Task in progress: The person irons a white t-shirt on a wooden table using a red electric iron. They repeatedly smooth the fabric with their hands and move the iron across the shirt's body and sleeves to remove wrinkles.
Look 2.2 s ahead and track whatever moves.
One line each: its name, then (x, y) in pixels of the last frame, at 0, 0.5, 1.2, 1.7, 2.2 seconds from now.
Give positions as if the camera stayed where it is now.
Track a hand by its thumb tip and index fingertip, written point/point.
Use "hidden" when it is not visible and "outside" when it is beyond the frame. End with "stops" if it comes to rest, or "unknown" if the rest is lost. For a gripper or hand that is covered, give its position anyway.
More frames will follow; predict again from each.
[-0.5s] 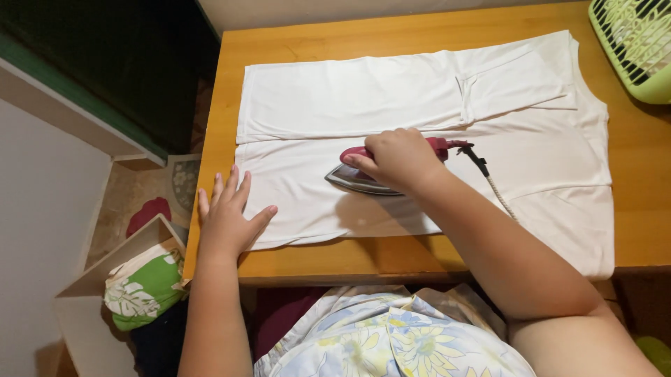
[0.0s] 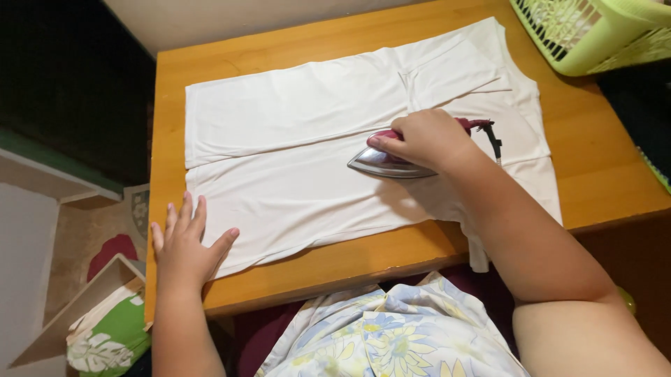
red electric iron: (409, 154) (418, 153) (390, 159) (400, 156) (339, 175)
right hand: (373, 144)/(401, 145) (384, 140)/(409, 146) (356, 146)/(388, 150) (363, 145)/(394, 149) (299, 167)/(332, 168)

